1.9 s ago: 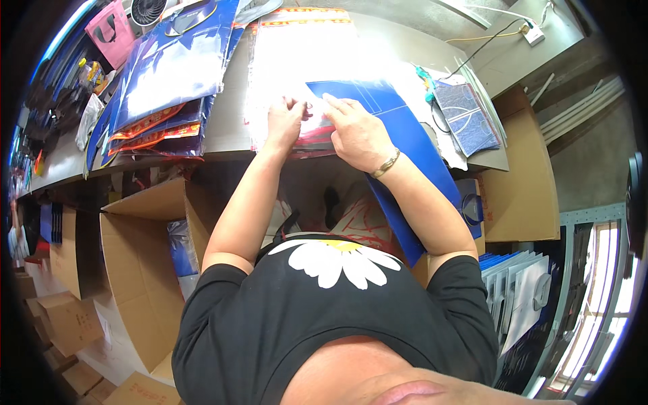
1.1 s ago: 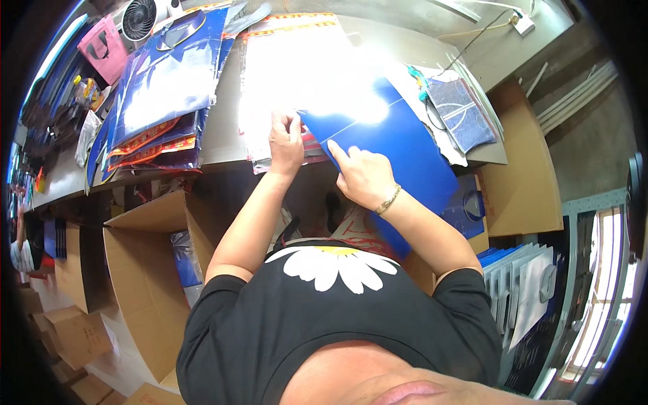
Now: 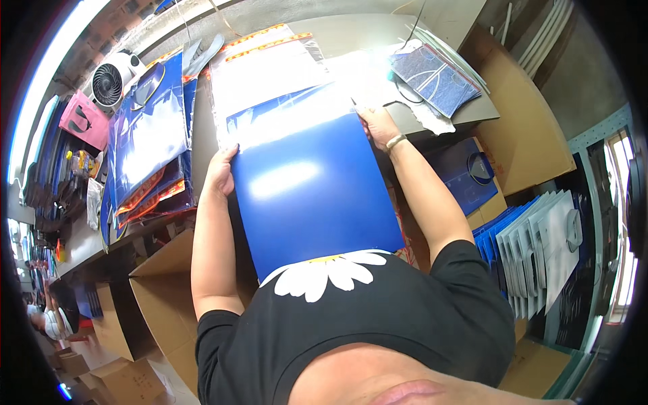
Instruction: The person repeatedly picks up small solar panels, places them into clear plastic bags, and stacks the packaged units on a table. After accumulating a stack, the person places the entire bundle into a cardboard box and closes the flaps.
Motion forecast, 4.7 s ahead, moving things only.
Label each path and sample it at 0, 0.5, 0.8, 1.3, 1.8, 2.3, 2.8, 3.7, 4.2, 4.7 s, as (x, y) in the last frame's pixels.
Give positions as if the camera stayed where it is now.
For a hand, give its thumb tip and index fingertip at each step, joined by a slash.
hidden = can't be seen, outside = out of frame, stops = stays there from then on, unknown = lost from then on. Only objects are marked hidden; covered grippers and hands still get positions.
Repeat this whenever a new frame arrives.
large glossy blue panel: (309, 182) (307, 165) (335, 139) (319, 144) (298, 179) (296, 172) (275, 117) (282, 117) stops
clear plastic bag with orange header: (278, 91) (276, 85) (296, 69) (281, 72) (279, 135) (290, 158) (277, 115) (287, 107) (287, 107) (260, 100)
small denim-patterned packet: (432, 78) (432, 78) (432, 78) (432, 78) (432, 78) (432, 78) (432, 78) (432, 79) (426, 84) (337, 137)
left hand: (236, 145)/(244, 141) (219, 119)/(234, 110) (279, 85)/(270, 76) (251, 96)/(254, 95) (251, 187)/(255, 178) (273, 215)/(276, 203) (265, 151)/(263, 139) (297, 159)/(288, 131) (294, 154)/(288, 135) (289, 147)/(289, 144)
right hand: (355, 109)/(357, 118) (360, 99)/(355, 99) (386, 82)/(373, 82) (374, 85)/(356, 88) (352, 150)/(341, 157) (361, 180)/(348, 174) (429, 89)/(450, 76) (425, 105)/(430, 107) (430, 91)/(430, 95) (397, 160)/(412, 143)

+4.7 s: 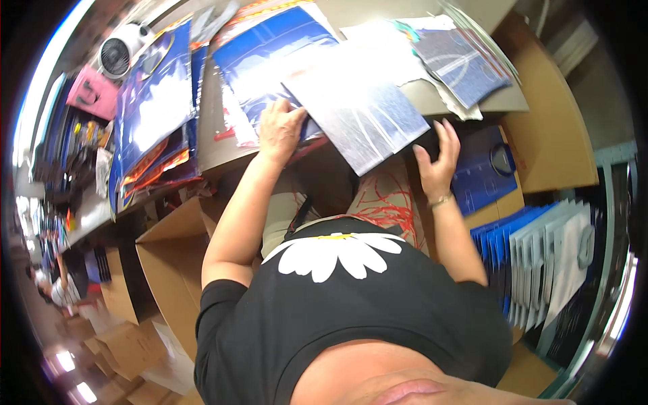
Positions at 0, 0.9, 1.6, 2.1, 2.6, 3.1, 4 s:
large glossy blue panel: (273, 66) (273, 66) (273, 66) (273, 66) (273, 66) (282, 82) (298, 122)
clear plastic bag with orange header: (273, 66) (290, 71) (298, 80) (301, 82) (293, 91) (284, 79) (298, 121)
small denim-patterned packet: (354, 109) (395, 149) (290, 60) (290, 60) (290, 60) (289, 58) (283, 118)
thin red adhesive liner strip: hidden hidden (339, 127) (342, 131) (421, 211) (361, 164) hidden
left hand: (302, 116)/(302, 112) (306, 92)/(306, 88) (302, 125)/(303, 108) (306, 134)/(304, 108) (254, 163)/(277, 138) (252, 139)/(255, 133) (137, 120)/(157, 103)
right hand: (417, 142)/(436, 125) (435, 179)/(427, 168) (396, 112)/(391, 109) (391, 121)/(393, 118) (438, 201)/(432, 190) (350, 131)/(345, 138) (437, 67)/(424, 61)

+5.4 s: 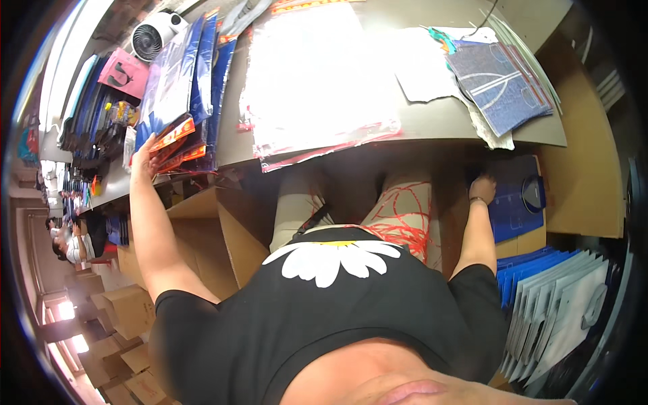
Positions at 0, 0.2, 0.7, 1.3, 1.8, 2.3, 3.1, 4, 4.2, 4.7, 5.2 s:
large glossy blue panel: (511, 197) (535, 210) (565, 172) (463, 124) (543, 164) (336, 209) (381, 162) (318, 131) (309, 123) (290, 130) (314, 126)
clear plastic bag with orange header: (319, 86) (319, 86) (319, 86) (319, 86) (319, 78) (310, 66) (310, 54) (290, 73) (293, 71) (288, 67) (296, 69)
left hand: (155, 127)/(154, 138) (147, 135)/(117, 147) (446, 159)/(433, 131) (322, 121)/(326, 101) (310, 112)/(310, 103) (307, 101)/(308, 95) (284, 117)/(283, 102) (258, 115)/(226, 96) (267, 112)/(234, 94) (269, 103)/(234, 92) (272, 116)/(279, 107)
right hand: (485, 178)/(491, 177) (526, 195)/(529, 193) (574, 351)/(588, 325) (547, 167)/(546, 140) (500, 110)/(481, 123) (368, 131)/(366, 132) (410, 94)/(413, 95) (311, 135)/(282, 117) (300, 121)/(277, 105) (279, 120)/(261, 101) (317, 153)/(291, 132)

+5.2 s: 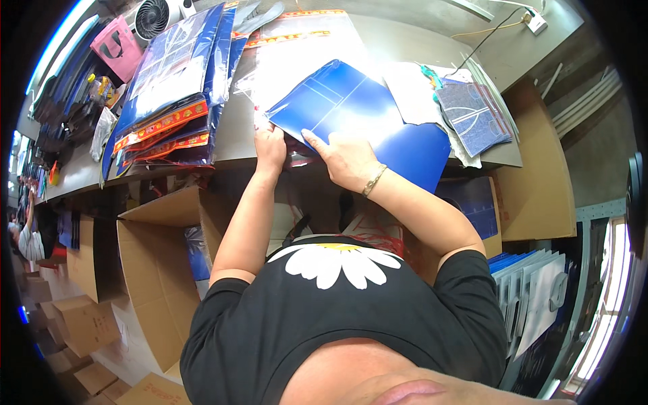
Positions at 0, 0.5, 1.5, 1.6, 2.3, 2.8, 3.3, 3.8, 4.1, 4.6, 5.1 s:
large glossy blue panel: (364, 127) (352, 144) (491, 174) (474, 172) (447, 134) (384, 175) (377, 166) (368, 155) (374, 155) (381, 131) (383, 134)
clear plastic bag with orange header: (304, 81) (305, 70) (323, 90) (318, 91) (326, 92) (317, 74) (312, 73) (307, 66) (314, 68) (308, 77) (306, 79)
left hand: (278, 120)/(286, 114) (252, 109)/(252, 103) (317, 115)/(312, 97) (317, 118)/(313, 103) (328, 87)/(328, 85) (314, 119)/(321, 103) (274, 125)/(275, 116) (280, 112)/(279, 103) (278, 116)/(274, 102) (277, 115)/(261, 94) (283, 108)/(266, 86)
right hand: (328, 159)/(307, 136) (367, 91)/(378, 88) (521, 130)/(512, 123) (508, 127)/(499, 122) (452, 100)/(443, 99) (406, 114)/(402, 115) (398, 103)/(396, 105) (393, 100)/(389, 101) (397, 102)/(394, 105) (311, 156)/(292, 126) (319, 130)/(302, 114)

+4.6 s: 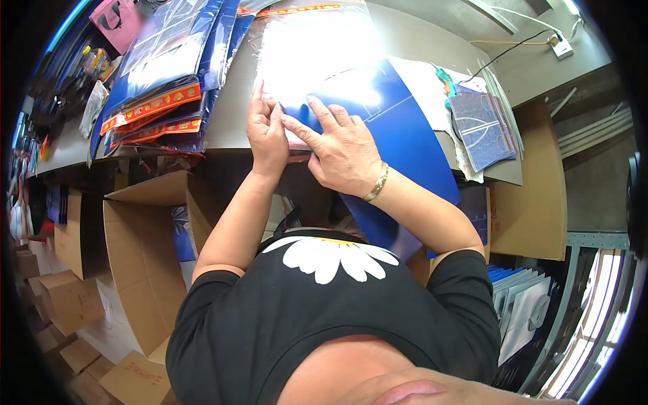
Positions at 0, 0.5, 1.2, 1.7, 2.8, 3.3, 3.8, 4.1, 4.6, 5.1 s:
large glossy blue panel: (390, 137) (382, 143) (397, 134) (353, 165) (346, 195) (385, 173) (386, 115) stops
clear plastic bag with orange header: (316, 66) (314, 66) (326, 62) (353, 50) (333, 120) (329, 144) (335, 93) (345, 95) (327, 85) (344, 89)
small denim-patterned packet: (481, 129) (481, 129) (481, 129) (481, 129) (481, 129) (481, 129) (487, 132) (478, 125) (400, 128) (361, 210)
left hand: (277, 104)/(261, 79) (285, 96)/(268, 71) (304, 102)/(301, 91) (272, 61)/(289, 60) (263, 145)/(277, 156) (254, 221)/(256, 201) (291, 126)/(261, 85) (320, 153)/(335, 121) (323, 143)/(327, 136) (330, 123)/(328, 122)
right hand: (311, 155)/(293, 121) (322, 126)/(304, 107) (337, 137)/(326, 119) (428, 65)/(415, 65) (380, 161)/(369, 160) (451, 170)/(463, 167) (473, 147)/(476, 145) (466, 150)/(463, 148) (414, 171)/(401, 167) (406, 253)/(395, 243)

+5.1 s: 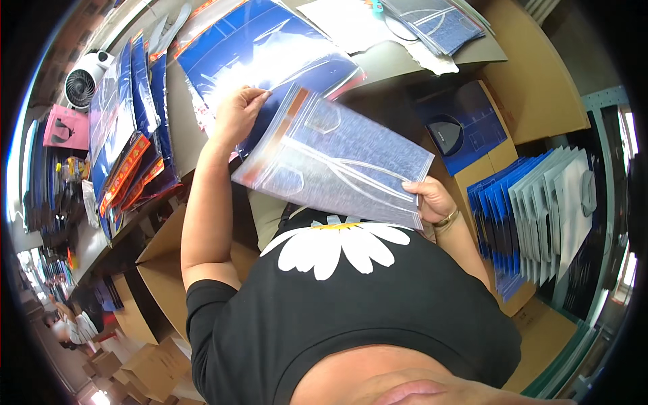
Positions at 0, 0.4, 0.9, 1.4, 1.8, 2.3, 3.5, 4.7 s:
large glossy blue panel: (263, 61) (263, 61) (263, 61) (263, 61) (263, 61) (223, 85) (98, 115) (139, 106)
clear plastic bag with orange header: (263, 61) (258, 59) (261, 67) (262, 67) (264, 83) (250, 73) (110, 104) (139, 106)
small denim-patterned packet: (334, 157) (346, 125) (250, 48) (250, 48) (250, 48) (241, 57) (108, 93) (136, 101)
large glossy blue panel: (464, 127) (464, 127) (464, 127) (464, 127) (464, 127) (464, 127) (464, 127) (445, 121)
thin red adhesive liner strip: hidden hidden (307, 110) (309, 111) (404, 179) (360, 150) hidden hidden
left hand: (267, 96)/(267, 96) (264, 92)/(264, 92) (268, 112)/(265, 96) (273, 117)/(268, 95) (246, 115)/(244, 88) (244, 148)/(242, 142) (116, 138)/(132, 141) (224, 136)/(214, 115)
right hand: (406, 179)/(392, 174) (401, 151)/(400, 168) (366, 84)/(361, 80) (363, 81)/(365, 77) (426, 187)/(425, 182) (347, 129)/(348, 127) (391, 87)/(394, 79) (449, 149)/(452, 142)

